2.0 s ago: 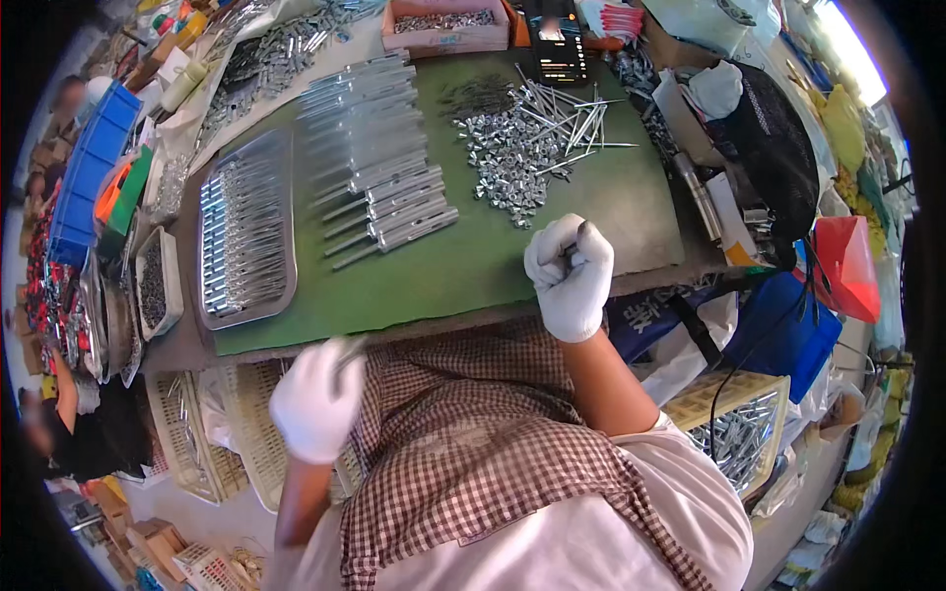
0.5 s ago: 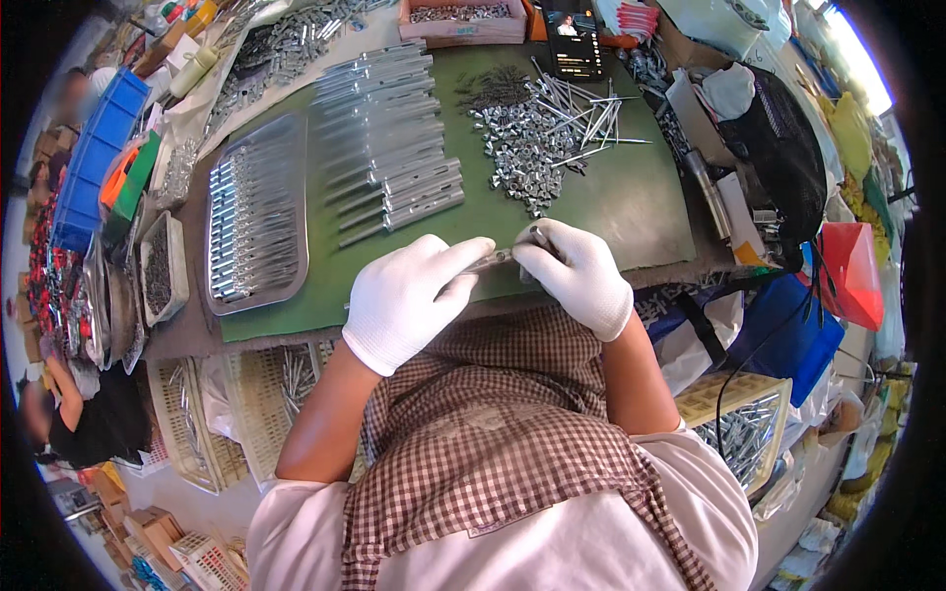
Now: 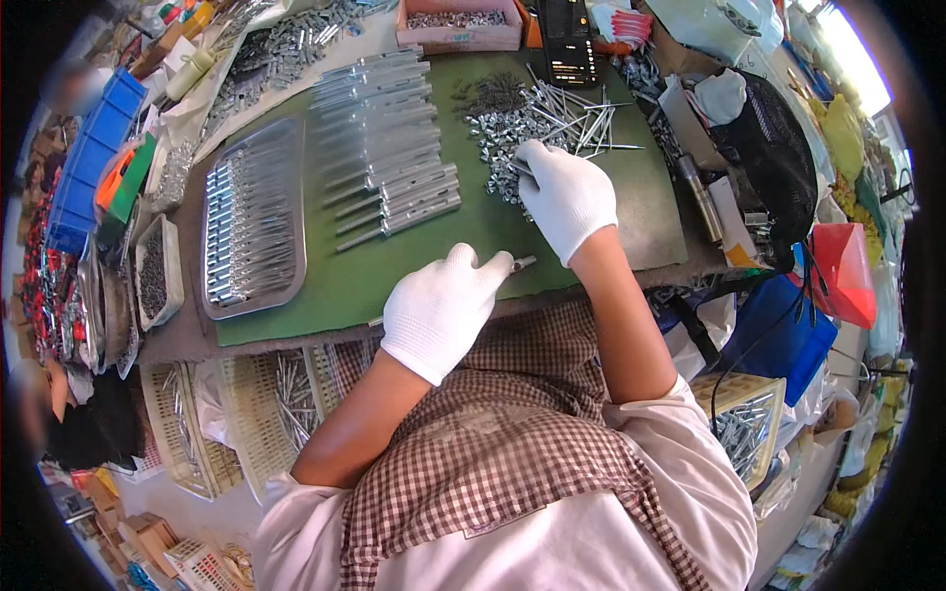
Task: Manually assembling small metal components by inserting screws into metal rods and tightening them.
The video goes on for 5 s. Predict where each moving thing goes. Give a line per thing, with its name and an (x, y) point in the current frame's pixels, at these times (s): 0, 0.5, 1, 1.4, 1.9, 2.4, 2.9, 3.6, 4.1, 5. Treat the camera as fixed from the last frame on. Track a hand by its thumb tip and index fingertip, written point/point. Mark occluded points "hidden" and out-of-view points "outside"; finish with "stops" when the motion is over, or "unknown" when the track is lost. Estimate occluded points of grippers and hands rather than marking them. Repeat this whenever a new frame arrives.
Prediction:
metal rod with sleeve: (461, 285) (458, 287) (460, 288) (458, 287) (458, 286) (457, 287) (454, 286) (453, 284) (442, 289) hidden
small dark metal hand tool: (525, 168) (542, 268) (559, 211) (551, 251) (539, 267) (537, 262) (572, 217) (569, 225) (592, 219) (563, 239)
left hand: (490, 282)/(498, 264) (490, 283)/(495, 265) (489, 284)/(495, 269) (490, 283)/(496, 265) (489, 284)/(496, 262) (487, 285)/(502, 260) (488, 286)/(503, 261) (488, 287)/(501, 263) (475, 290)/(465, 276) (430, 238)/(421, 216)
right hand: (526, 176)/(528, 160) (527, 273)/(526, 258) (544, 216)/(550, 206) (537, 252)/(539, 238) (525, 268)/(529, 258) (527, 266)/(531, 250) (591, 191)/(553, 228) (582, 204)/(549, 242) (606, 200)/(578, 239) (554, 219)/(525, 216)

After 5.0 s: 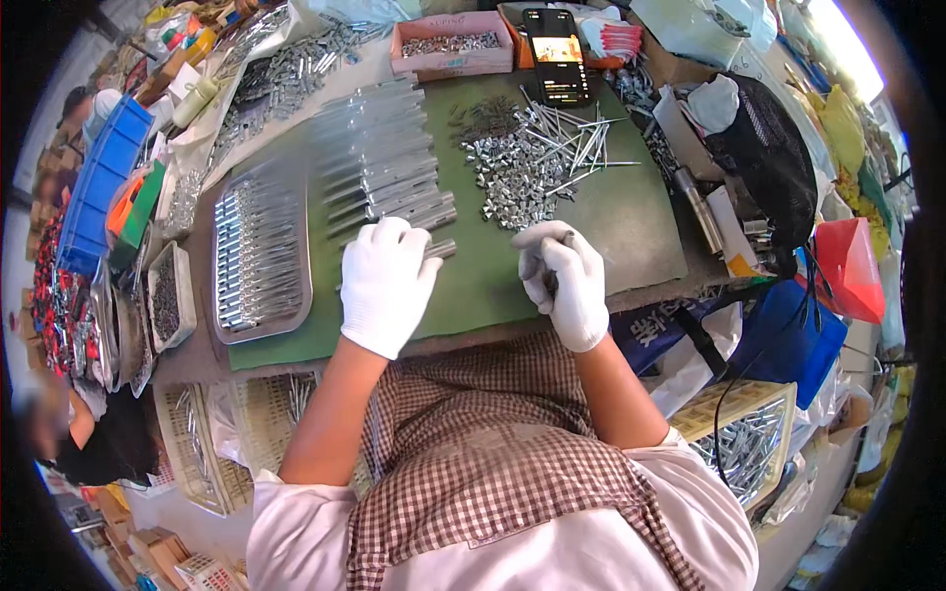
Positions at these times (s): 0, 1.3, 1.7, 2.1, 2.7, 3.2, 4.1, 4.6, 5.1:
metal rod with sleeve: (405, 262) (441, 298) (445, 299) (458, 313) (459, 313) (455, 314) (462, 307) (468, 313) (463, 307)
small dark metal hand tool: (559, 260) (540, 269) (547, 270) (549, 178) (565, 210) (552, 280) (544, 271) (559, 238) (538, 269)
left hand: (430, 264)/(420, 244) (468, 303)/(477, 273) (473, 302)/(482, 276) (489, 311)/(494, 293) (490, 311)/(495, 293) unknown
right hand: (549, 241)/(520, 240) (511, 285)/(514, 267) (518, 284)/(517, 265) (540, 180)/(540, 171) (544, 221)/(549, 209) (531, 286)/(533, 271) (520, 275)/(523, 262) (539, 241)/(537, 224) (520, 275)/(523, 261)

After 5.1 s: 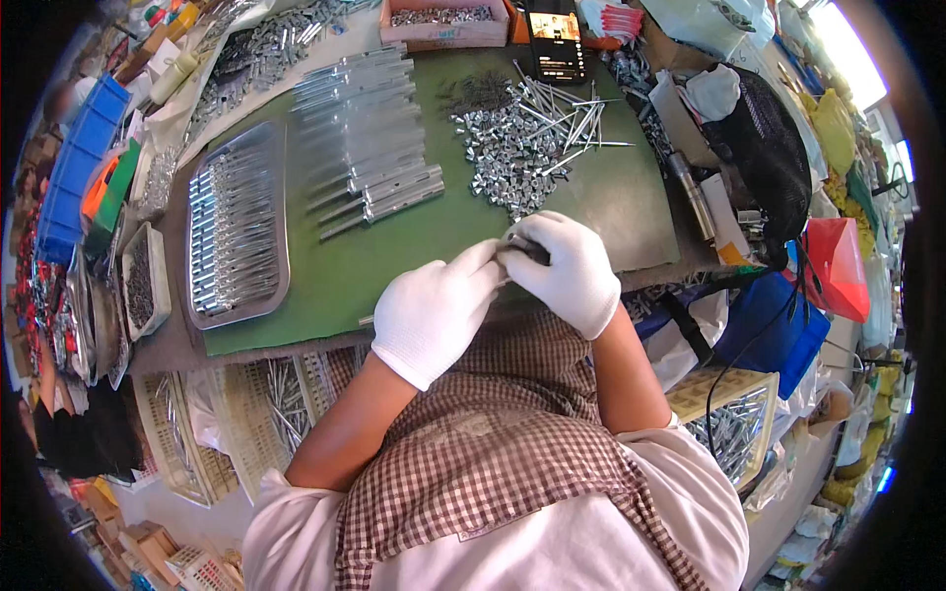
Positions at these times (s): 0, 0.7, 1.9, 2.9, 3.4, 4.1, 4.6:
small dark metal hand tool: (529, 250) (540, 268) (566, 215) (523, 271) (520, 275) (568, 223) (568, 260)
right hand: (510, 255)/(514, 240) (523, 276)/(523, 253) (549, 217)/(559, 209) (515, 275)/(523, 265) (512, 279)/(519, 268) (587, 189)/(556, 244) (585, 228)/(552, 281)

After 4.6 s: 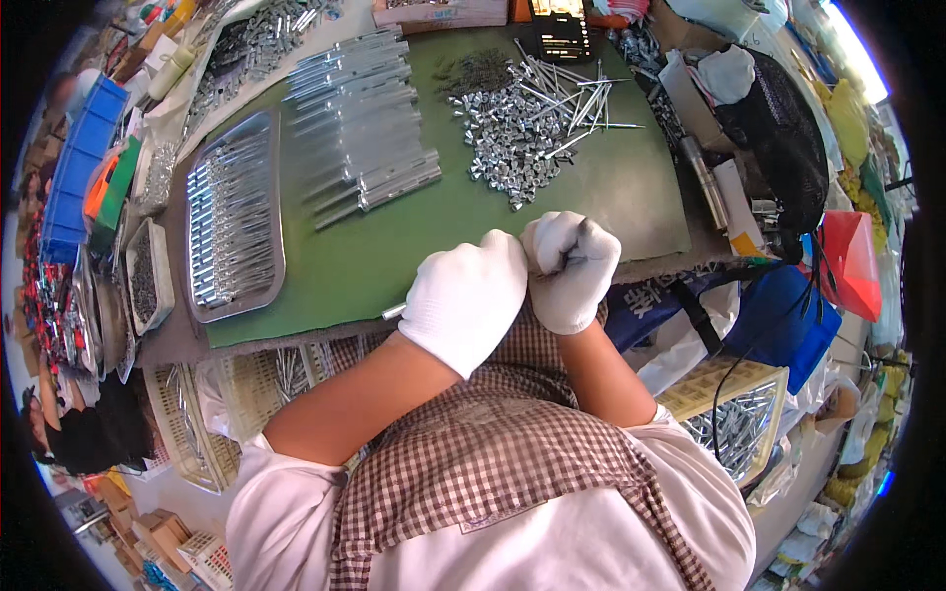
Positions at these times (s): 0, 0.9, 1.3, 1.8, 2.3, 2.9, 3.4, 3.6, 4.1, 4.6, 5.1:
metal rod with sleeve: (386, 198) (386, 198) (386, 198) (386, 198) (386, 198) (388, 200) (391, 198) (390, 207) (389, 243) (430, 282) (435, 276)
small dark metal hand tool: (572, 247) hidden hidden hidden hidden hidden hidden hidden (531, 232) (536, 245) (575, 201)
crumpled light grey cloth: (726, 74) (726, 74) (725, 71) (440, 250) (609, 216) (679, 249) (698, 57) (699, 55) (707, 60) stops
left hand: (495, 267)/(490, 264) (385, 213)/(386, 182) (403, 195)/(401, 173) (400, 196)/(398, 175) (395, 198)/(393, 176) (404, 205)/(398, 179) (418, 205)/(408, 187) (418, 210)/(410, 195) (421, 243)/(417, 218) (460, 279)/(476, 244) (465, 272)/(481, 253)
right hand: (589, 213)/(555, 268) (560, 182)/(532, 174) (720, 65)/(754, 58) (469, 264)/(443, 241) (609, 221)/(614, 193) (690, 252)/(696, 227) (676, 57)/(700, 37) (700, 83)/(708, 61) (512, 237)/(500, 215) (511, 247)/(511, 246) (549, 202)/(553, 200)

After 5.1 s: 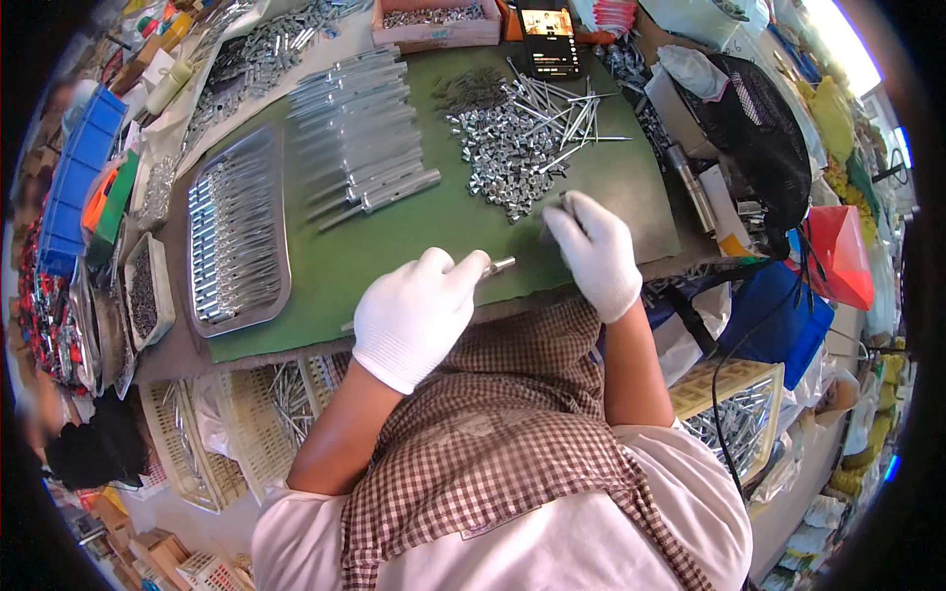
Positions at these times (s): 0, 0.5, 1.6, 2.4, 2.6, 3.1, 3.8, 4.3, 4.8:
small dark metal hand tool: (571, 214) (544, 221) (557, 214) (542, 215) (552, 246) (526, 271) (556, 225) (562, 249) (559, 229)
left hand: (466, 286)/(482, 267) (473, 290)/(482, 273) (478, 288)/(484, 271) (477, 286)/(483, 272) (478, 285)/(485, 268) (479, 288)/(485, 267) (479, 291)/(495, 263) (488, 284)/(479, 277) (284, 404)/(270, 381)
right hand: (546, 216)/(549, 214) (528, 227)/(530, 210) (541, 218)/(551, 206) (534, 218)/(540, 208) (534, 250)/(538, 234) (512, 276)/(519, 265) (568, 195)/(536, 250) (576, 218)/(539, 272) (560, 204)/(534, 239)

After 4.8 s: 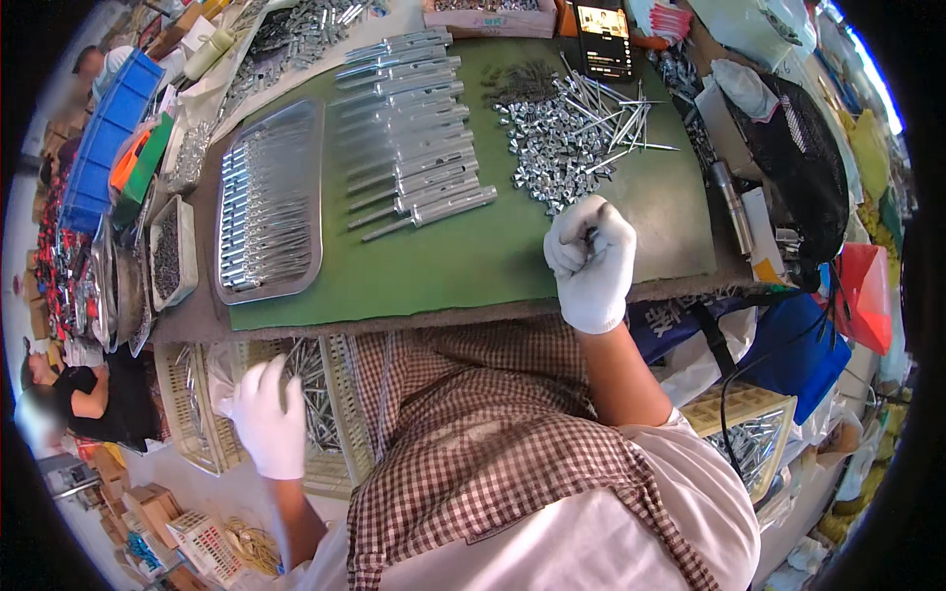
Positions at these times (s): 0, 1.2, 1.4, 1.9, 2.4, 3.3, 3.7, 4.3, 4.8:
metal rod with sleeve: (436, 213) (459, 268) (465, 270) (467, 272) (472, 276) (475, 285) stops
small dark metal hand tool: (594, 230) (554, 249) (566, 246) (572, 247) (580, 246) (573, 265) (557, 266) (578, 254) (591, 209)
left hand: (300, 381)/(288, 357) (478, 272)/(489, 238) (477, 272)/(501, 246) (481, 272)/(500, 241) (490, 276)/(504, 254) (509, 280)/(515, 262) stops
right hand: (597, 205)/(569, 239) (528, 248)/(525, 242) (534, 252)/(535, 250) (538, 258)/(538, 237) (551, 251)/(554, 234) (553, 269)/(556, 253) (536, 269)/(543, 256) (554, 245)/(560, 237) (577, 212)/(587, 202)

